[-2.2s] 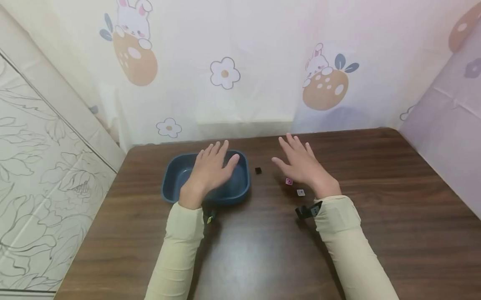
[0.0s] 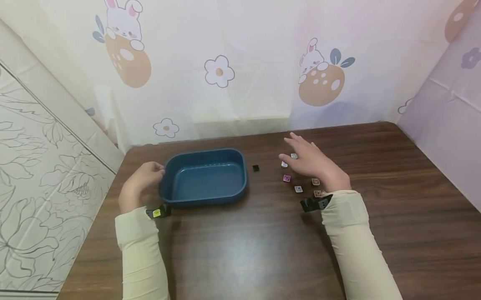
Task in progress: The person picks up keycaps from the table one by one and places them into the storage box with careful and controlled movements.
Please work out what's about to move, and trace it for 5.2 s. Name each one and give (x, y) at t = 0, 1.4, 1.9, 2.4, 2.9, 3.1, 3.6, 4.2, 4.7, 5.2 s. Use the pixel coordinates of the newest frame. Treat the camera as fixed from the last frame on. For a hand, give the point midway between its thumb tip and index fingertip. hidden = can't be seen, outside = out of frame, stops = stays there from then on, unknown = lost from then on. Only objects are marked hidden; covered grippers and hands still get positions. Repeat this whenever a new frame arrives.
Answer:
pink keycap: (286, 178) (285, 178) (286, 178) (287, 178) (286, 178) (287, 178) (287, 178) (287, 175) (283, 174) (276, 174)

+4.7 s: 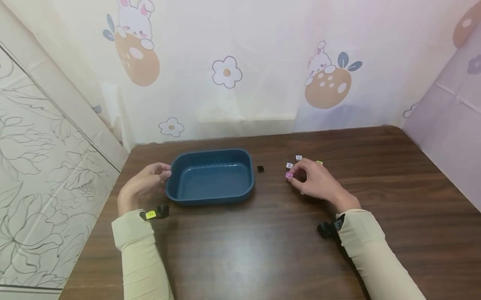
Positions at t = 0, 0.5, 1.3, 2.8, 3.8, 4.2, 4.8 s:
pink keycap: (289, 176) (281, 176) (272, 164) (226, 175) (229, 180) stops
right hand: (298, 178) (289, 179) (280, 167) (234, 178) (282, 158) (284, 161) (296, 167)

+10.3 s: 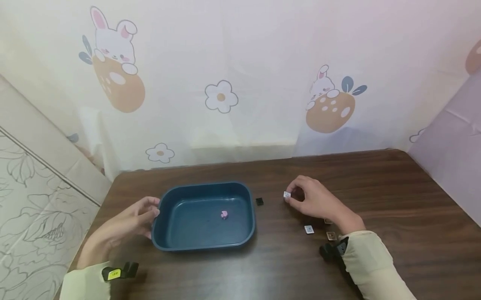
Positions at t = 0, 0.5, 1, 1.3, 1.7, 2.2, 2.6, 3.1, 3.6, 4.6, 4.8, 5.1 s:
white keycap: (287, 195) (283, 193) (278, 191) (277, 190) (270, 189) (267, 188) (265, 188) (259, 191) (248, 193) (227, 202) (225, 203) (222, 207)
right hand: (295, 199) (291, 196) (286, 194) (285, 195) (279, 193) (276, 192) (274, 192) (266, 195) (255, 197) (236, 205) (233, 207) (230, 212)

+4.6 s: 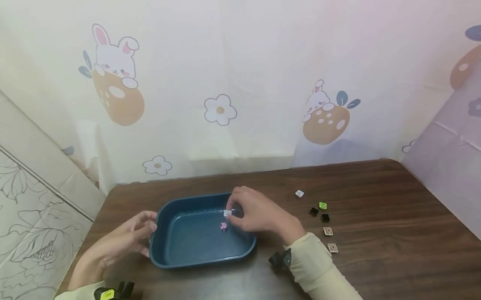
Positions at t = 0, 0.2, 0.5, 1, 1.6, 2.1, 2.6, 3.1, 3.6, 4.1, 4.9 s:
white keycap: (227, 213) (224, 215) (222, 218) (220, 220) (220, 221) (219, 222) (214, 232) stops
right hand: (235, 217) (233, 219) (229, 223) (228, 224) (228, 224) (227, 225) (227, 224) (231, 217) (246, 204) (260, 202) (266, 210)

